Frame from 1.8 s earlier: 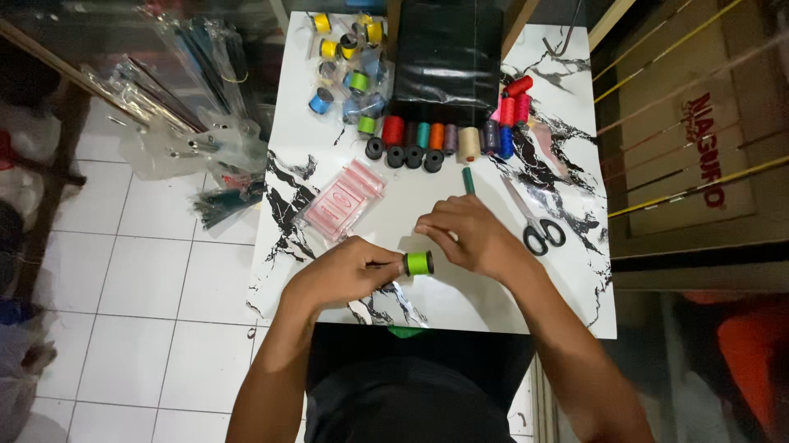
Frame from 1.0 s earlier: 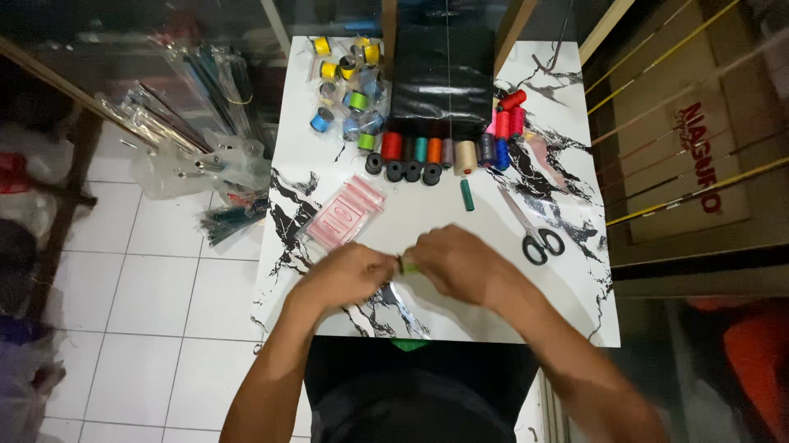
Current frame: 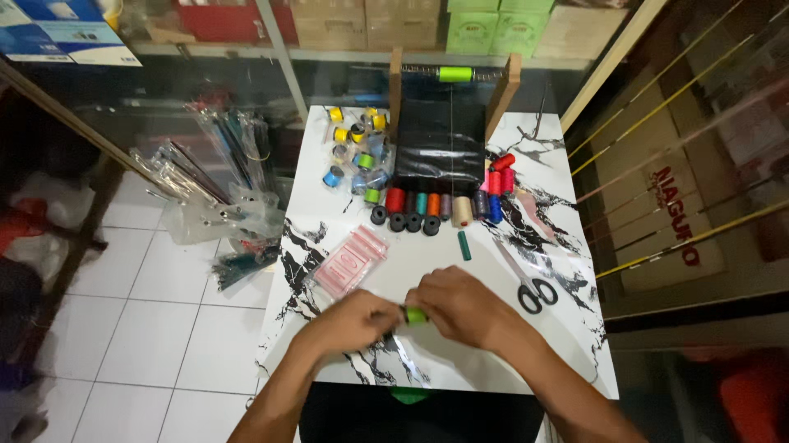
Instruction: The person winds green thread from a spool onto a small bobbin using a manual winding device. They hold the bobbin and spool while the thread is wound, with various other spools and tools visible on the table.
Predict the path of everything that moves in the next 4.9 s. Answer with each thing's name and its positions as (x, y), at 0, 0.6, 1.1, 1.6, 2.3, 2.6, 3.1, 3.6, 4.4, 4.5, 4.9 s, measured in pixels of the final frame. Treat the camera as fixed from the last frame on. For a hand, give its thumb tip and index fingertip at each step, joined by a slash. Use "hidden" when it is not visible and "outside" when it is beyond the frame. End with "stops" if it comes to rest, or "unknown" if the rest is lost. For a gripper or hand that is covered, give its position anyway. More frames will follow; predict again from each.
small black bobbin with green thread: (414, 315) (412, 312) (417, 310) (414, 307) (396, 280) (407, 297) (412, 307) (415, 305) (392, 264) (399, 275) (400, 278)
left hand: (390, 319)/(402, 316) (398, 319)/(386, 338) (401, 314)/(407, 328) (398, 315)/(400, 328) (378, 293)/(383, 306) (388, 309)/(401, 319) (393, 316)/(391, 334) (397, 313)/(399, 328) (379, 273)/(390, 281) (383, 285)/(394, 287) (383, 285)/(395, 283)
right hand: (417, 302)/(421, 312) (425, 287)/(417, 292) (419, 280)/(421, 287) (418, 284)/(413, 284) (406, 310)/(407, 315) (426, 289)/(415, 292) (419, 288)/(414, 291) (417, 286)/(412, 286) (412, 295)/(406, 306) (414, 294)/(411, 302) (417, 287)/(411, 293)

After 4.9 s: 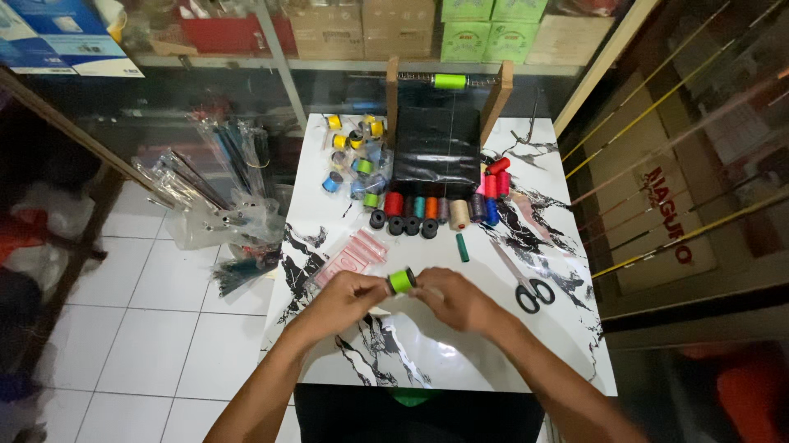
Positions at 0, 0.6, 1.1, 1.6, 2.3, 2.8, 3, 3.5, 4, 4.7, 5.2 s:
small black bobbin with green thread: (401, 282) (398, 279) (408, 300) (415, 329) (410, 311) (406, 312) (398, 303) (413, 305) (414, 307) (401, 286) (405, 294)
left hand: (383, 289)/(396, 286) (381, 289)/(392, 297) (386, 308)/(402, 312) (400, 330)/(408, 335) (394, 317)/(405, 320) (392, 316)/(398, 328) (385, 309)/(385, 326) (392, 312)/(407, 314) (391, 315)/(402, 308) (382, 301)/(388, 291) (386, 303)/(399, 301)
right hand: (417, 290)/(411, 296) (414, 296)/(414, 296) (416, 286)/(417, 291) (417, 288)/(418, 295) (411, 291)/(412, 299) (415, 280)/(413, 286) (414, 294)/(410, 302) (422, 290)/(418, 296) (415, 295)/(420, 301) (412, 313)/(416, 320) (411, 303)/(413, 310)

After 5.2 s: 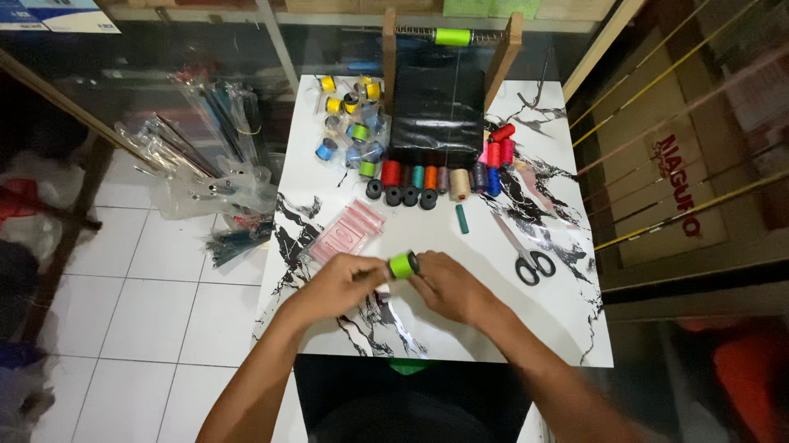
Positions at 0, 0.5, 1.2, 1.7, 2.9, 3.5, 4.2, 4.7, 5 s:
small black bobbin with green thread: (402, 266) (409, 281) (410, 269) (411, 283) (409, 296) (434, 292) (506, 263) (515, 278) (501, 263)
left hand: (383, 276)/(396, 273) (390, 290)/(403, 289) (395, 281)/(406, 284) (393, 290)/(405, 289) (393, 303)/(405, 307) (415, 296)/(424, 306) (494, 267)/(499, 266) (497, 276)/(510, 277) (489, 262)/(490, 264)
right hand: (408, 275)/(411, 282) (420, 284)/(417, 285) (413, 293)/(414, 299) (420, 290)/(422, 296) (424, 284)/(424, 299) (446, 260)/(442, 268) (515, 281)/(520, 297) (530, 274)/(514, 271) (517, 293)/(509, 297)

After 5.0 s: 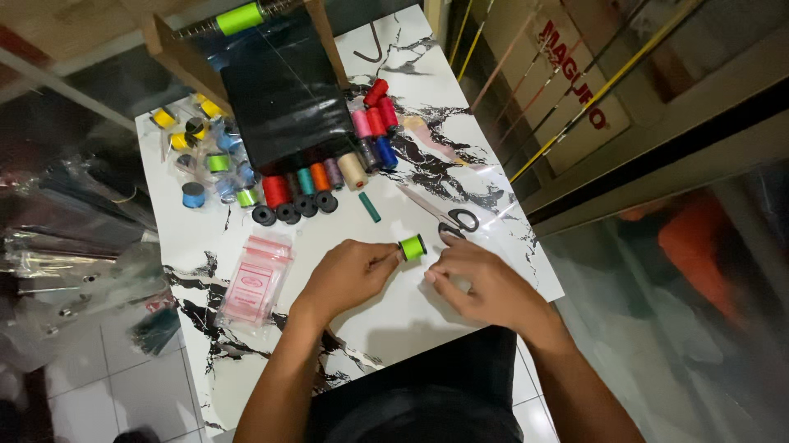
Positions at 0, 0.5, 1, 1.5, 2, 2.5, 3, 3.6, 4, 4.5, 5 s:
small black bobbin with green thread: (412, 247) (413, 248) (414, 264) (374, 295) (337, 315) (331, 316) (343, 310) (337, 311) (320, 296) (313, 293) (314, 293)
left hand: (396, 255)/(404, 251) (394, 254)/(411, 250) (393, 273)/(409, 273) (352, 310)/(369, 307) (313, 332)/(330, 328) (308, 337)/(325, 320) (322, 328)/(336, 317) (321, 330)/(336, 317) (304, 315)/(317, 301) (297, 313)/(312, 301) (297, 314)/(313, 304)
right hand: (431, 280)/(426, 285) (432, 275)/(435, 276) (429, 266)/(430, 268) (389, 265)/(387, 266) (336, 282)/(337, 285) (324, 283)/(324, 289) (320, 286)/(317, 291) (316, 290)/(320, 294) (341, 311)/(340, 312) (344, 316)/(343, 318) (343, 303)/(341, 313)

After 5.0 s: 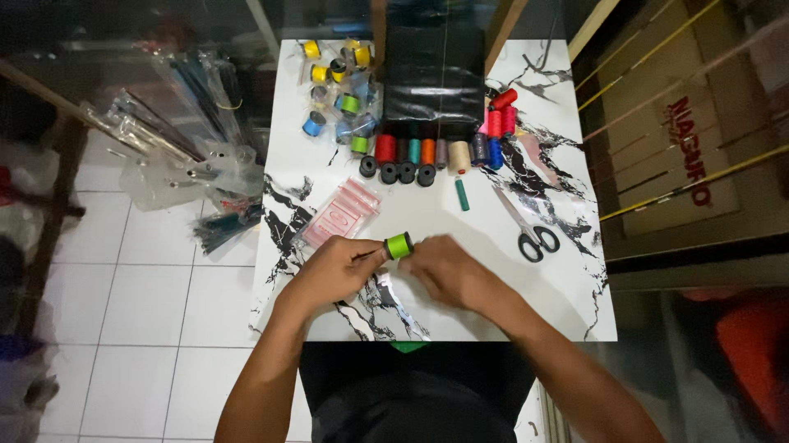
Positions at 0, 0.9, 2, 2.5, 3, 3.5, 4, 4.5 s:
small black bobbin with green thread: (398, 246) (416, 263) (409, 266) (414, 268) (415, 271) (398, 251) (394, 245) (407, 263)
left hand: (378, 258)/(391, 256) (396, 270)/(408, 270) (388, 272)/(400, 273) (391, 274)/(404, 279) (393, 276)/(403, 282) (380, 260)/(386, 270) (376, 257)/(385, 262) (387, 272)/(402, 277)
right hand: (412, 267)/(405, 276) (421, 243)/(412, 245) (416, 246)/(411, 249) (417, 239)/(410, 244) (422, 237)/(411, 243) (404, 273)/(410, 278) (398, 273)/(401, 277) (421, 256)/(426, 264)

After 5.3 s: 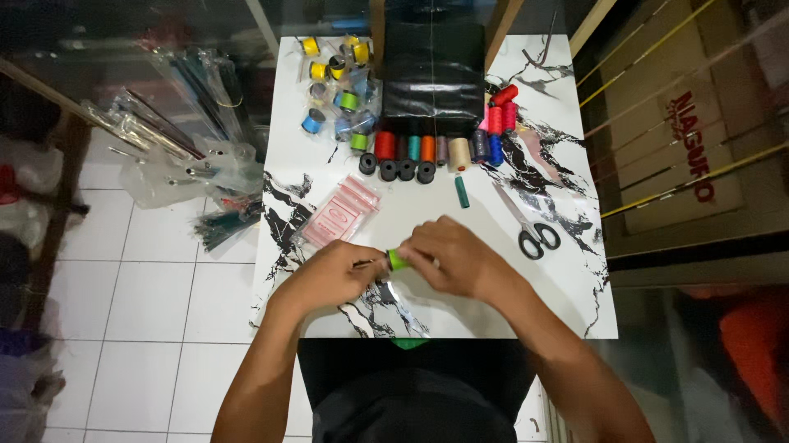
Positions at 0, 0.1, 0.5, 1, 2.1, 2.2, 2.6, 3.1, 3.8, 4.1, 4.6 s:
small black bobbin with green thread: (397, 258) (409, 265) (397, 249) (390, 234) (400, 238) (400, 240) (404, 259) (396, 246) (394, 262) (399, 272) (396, 257)
left hand: (378, 265)/(393, 267) (388, 271)/(399, 278) (379, 258)/(385, 266) (371, 245)/(382, 249) (379, 248)/(389, 242) (381, 250)/(391, 245) (386, 269)/(404, 268) (379, 255)/(395, 261) (382, 273)/(394, 278) (380, 283)/(395, 280) (382, 268)/(389, 282)
right hand: (401, 253)/(411, 264) (408, 236)/(412, 246) (410, 262)/(421, 273) (407, 265)/(412, 279) (418, 259)/(418, 263) (408, 268)/(407, 268) (441, 235)/(429, 239) (445, 255)/(441, 258) (413, 272)/(405, 277) (431, 238)/(421, 248) (460, 231)/(451, 242)

